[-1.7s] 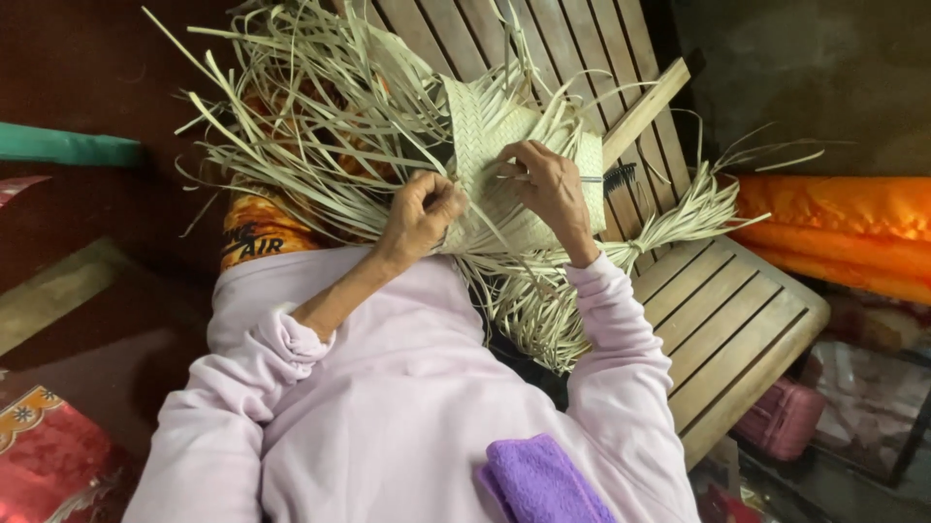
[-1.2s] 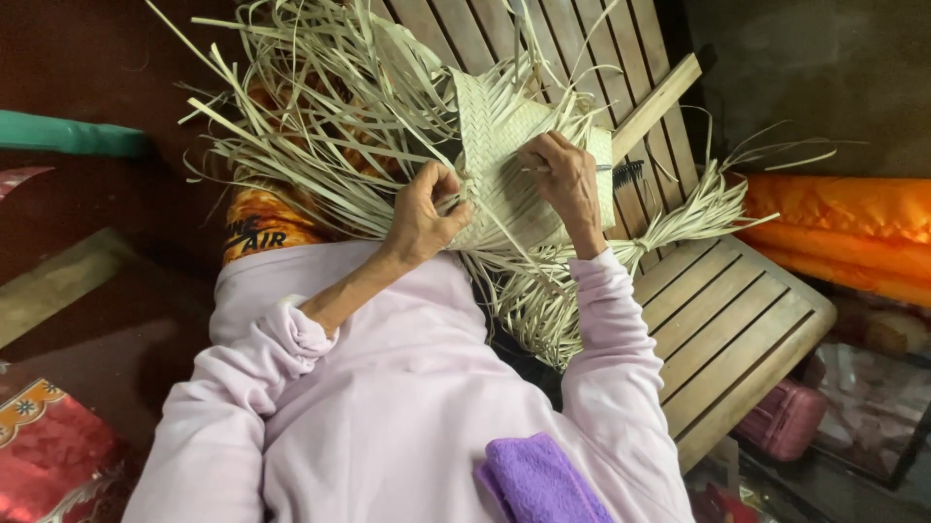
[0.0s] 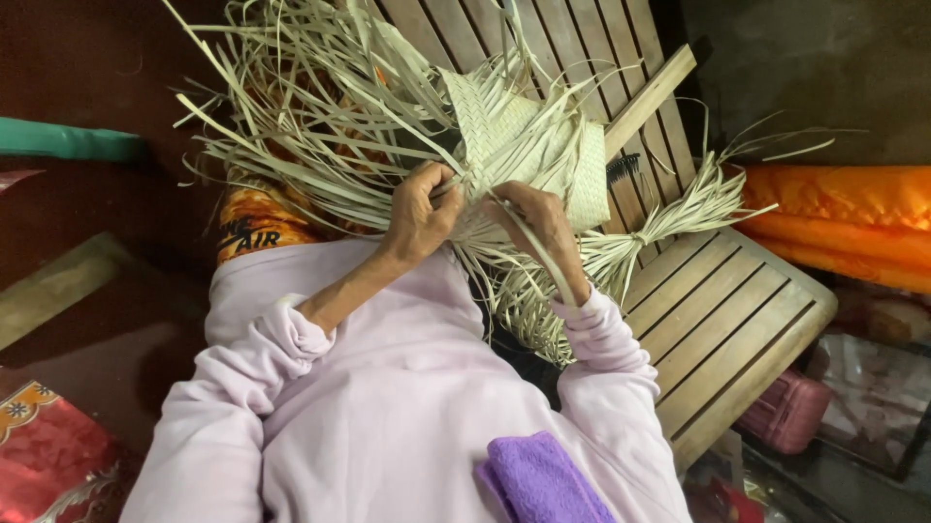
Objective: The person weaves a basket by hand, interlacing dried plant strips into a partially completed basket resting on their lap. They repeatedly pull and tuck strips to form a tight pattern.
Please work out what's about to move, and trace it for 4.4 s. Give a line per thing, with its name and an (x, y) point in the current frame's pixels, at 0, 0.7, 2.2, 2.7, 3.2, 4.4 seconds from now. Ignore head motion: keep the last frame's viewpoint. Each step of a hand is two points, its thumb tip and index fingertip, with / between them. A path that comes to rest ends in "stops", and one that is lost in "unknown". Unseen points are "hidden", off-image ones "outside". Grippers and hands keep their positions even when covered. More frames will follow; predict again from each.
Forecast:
thin metal weaving tool: hidden (526, 153) hidden (504, 263) (566, 209) (480, 176)
left hand: (459, 191)/(457, 194) (470, 202)/(469, 204) (443, 168)/(443, 194) (513, 264)/(519, 254) (554, 462)/(557, 455) (458, 198)/(464, 183)
right hand: (487, 208)/(485, 204) (456, 157)/(454, 158) (555, 241)/(541, 246) (520, 237)/(489, 242) (572, 208)/(564, 202) (467, 186)/(467, 171)

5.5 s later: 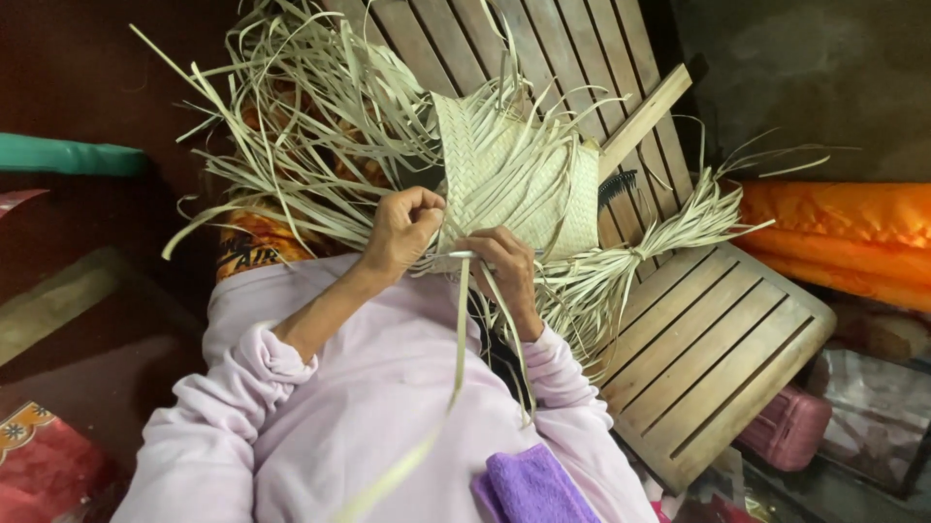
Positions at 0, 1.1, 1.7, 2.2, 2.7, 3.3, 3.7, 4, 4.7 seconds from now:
thin metal weaving tool: (465, 254) (545, 208) (489, 216) (491, 234) (574, 227) (551, 190) (546, 185) (535, 164) (529, 182)
long dried plant strip: (458, 370) (508, 360) (530, 353) (572, 357) (570, 382) (579, 363) (590, 355) (596, 345) (547, 365)
left hand: (441, 218)/(449, 214) (440, 222)/(450, 214) (468, 239)/(456, 213) (450, 215)/(456, 215) (458, 211)/(457, 214) (456, 216)/(454, 210) stops
right hand: (470, 248)/(456, 246) (501, 212)/(512, 198) (484, 219)/(473, 218) (490, 238)/(485, 229) (513, 240)/(519, 214) (495, 197)/(511, 204) (495, 193)/(509, 205) (484, 180)/(509, 195) (483, 194)/(495, 193)

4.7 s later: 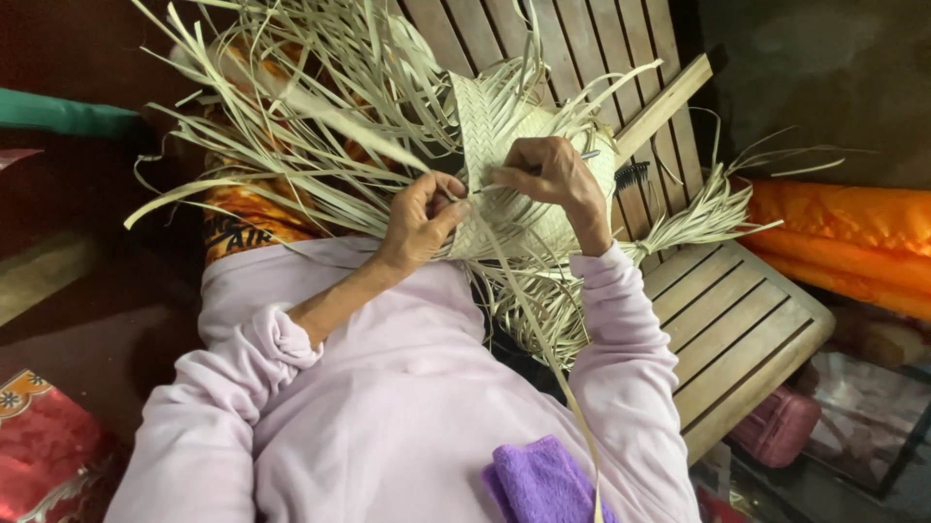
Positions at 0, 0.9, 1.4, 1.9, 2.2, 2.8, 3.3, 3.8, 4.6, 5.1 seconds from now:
thin metal weaving tool: (545, 170) (548, 172) (557, 170) (547, 146) (547, 146) (547, 146) (547, 146) (544, 151) (553, 195) (548, 194)
long dried plant strip: (550, 356) (591, 344) (595, 348) (601, 342) (584, 347) (538, 363) (555, 371) (597, 342) (585, 347) (584, 348)
left hand: (469, 206)/(465, 193) (436, 145)/(441, 158) (428, 133)/(439, 123) (465, 194)/(472, 197) (483, 169)/(483, 157) (464, 126)/(466, 127) (450, 143)/(456, 144) (451, 183)/(455, 187) (439, 199)/(450, 191) (435, 194)/(447, 186)
right hand: (493, 178)/(506, 178) (489, 178)/(499, 177) (487, 175)/(495, 170) (496, 139)/(492, 151) (449, 190)/(454, 206) (430, 278)/(444, 283) (430, 279)/(429, 269) (491, 170)/(501, 161) (488, 189)/(491, 186) (490, 184)/(491, 183)

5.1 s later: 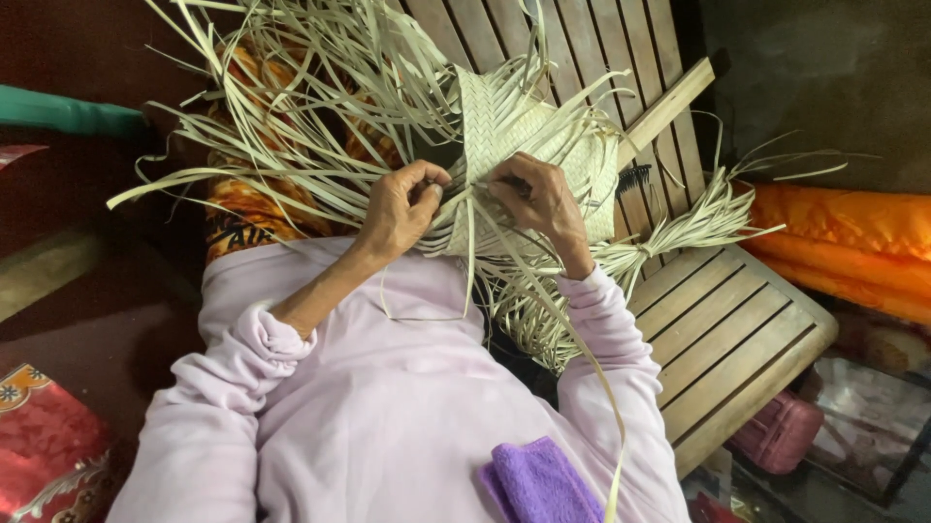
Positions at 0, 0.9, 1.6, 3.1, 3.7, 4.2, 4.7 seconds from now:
thin metal weaving tool: (550, 193) (554, 199) (561, 202) (601, 208) hidden hidden (550, 182)
long dried plant strip: (585, 349) (579, 351) (577, 353) (608, 346) stops
left hand: (437, 193)/(449, 185) (458, 184)/(468, 179) (460, 189)/(455, 175) (465, 185)/(461, 198) (451, 186)/(462, 164) (451, 182)/(447, 189) (415, 185)/(412, 190)
right hand: (492, 184)/(493, 183) (489, 187)/(489, 183) (489, 186)/(476, 186) (559, 178)/(525, 158) (626, 132)/(609, 102) (642, 118)/(637, 111) (493, 177)/(493, 155)

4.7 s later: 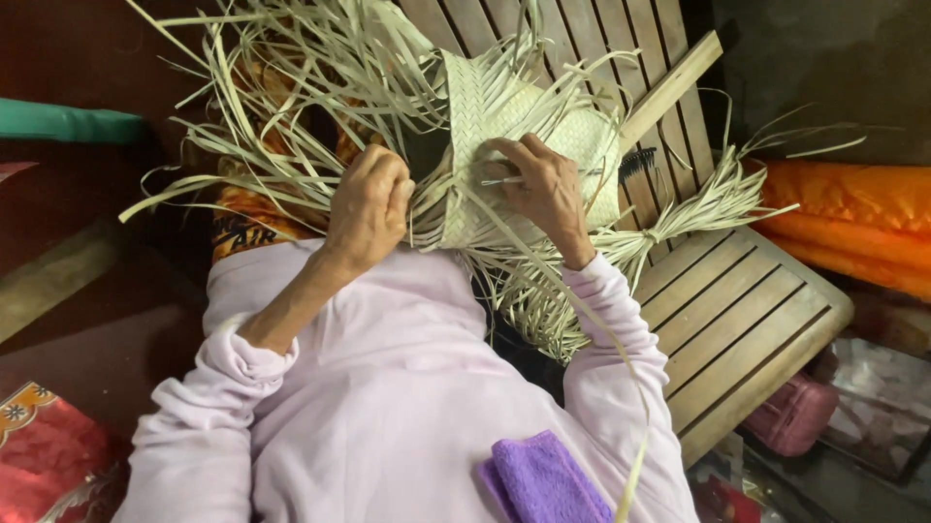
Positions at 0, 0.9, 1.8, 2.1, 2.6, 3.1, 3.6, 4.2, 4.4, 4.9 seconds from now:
thin metal weaving tool: (545, 177) (542, 172) (550, 167) (559, 154) (577, 142) (580, 124) (565, 113) (560, 123) (551, 130) (550, 140)
left hand: (411, 181)/(408, 187) (279, 146)/(291, 155) (400, 151)/(404, 145) (466, 168)/(458, 171) (471, 176)/(470, 169) (466, 171)/(469, 170) (464, 172)/(471, 175) (465, 180)/(466, 186) (464, 179)/(467, 186) (456, 191)/(465, 187)
right hand: (491, 169)/(490, 148) (495, 167)/(484, 147) (499, 156)/(489, 150) (519, 156)/(504, 157) (520, 149)/(510, 156) (514, 142)/(504, 156) (505, 149)/(499, 159) (492, 167)/(479, 175) (481, 176)/(478, 176) (486, 163)/(482, 159)

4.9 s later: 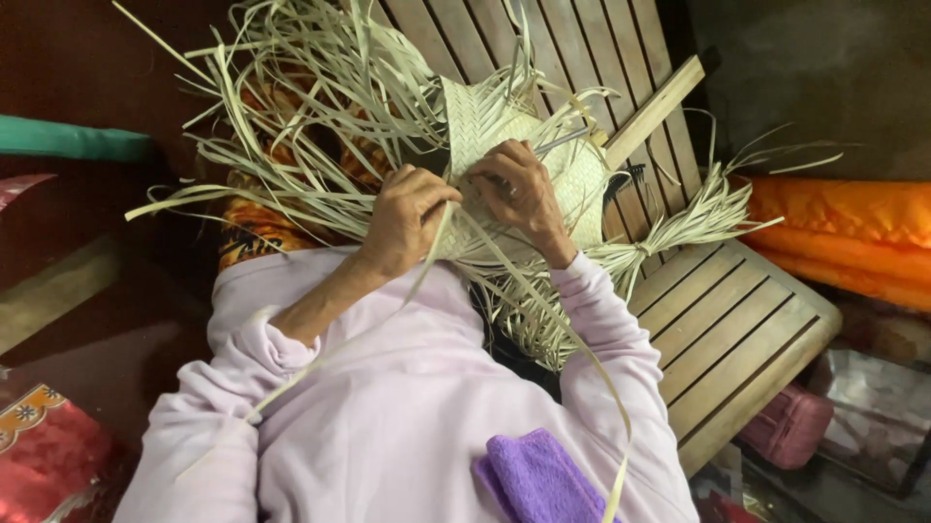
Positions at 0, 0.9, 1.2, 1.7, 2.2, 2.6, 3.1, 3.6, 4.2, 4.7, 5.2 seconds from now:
thin metal weaving tool: (535, 153) (521, 138) (521, 138) (521, 138) (521, 138) (521, 138) (521, 138) (527, 137) (535, 169) stops
left hand: (450, 204)/(458, 200) (476, 228)/(463, 239) (468, 242)/(471, 239) (470, 174)/(455, 157) (455, 158)/(463, 153) (438, 160)/(452, 145) (461, 173)/(467, 169) (442, 178)/(444, 179) (438, 203)/(437, 204) (439, 204)/(442, 203) (441, 201)/(444, 200)
right hand: (478, 178)/(474, 174) (545, 108)/(540, 113) (610, 92)/(598, 82) (475, 165)/(471, 165) (475, 168)/(468, 168) (484, 167)/(478, 168) (476, 161)/(475, 165) (488, 156)/(497, 144) (480, 183)/(493, 175) (492, 185)/(492, 176) (492, 184)/(493, 174)

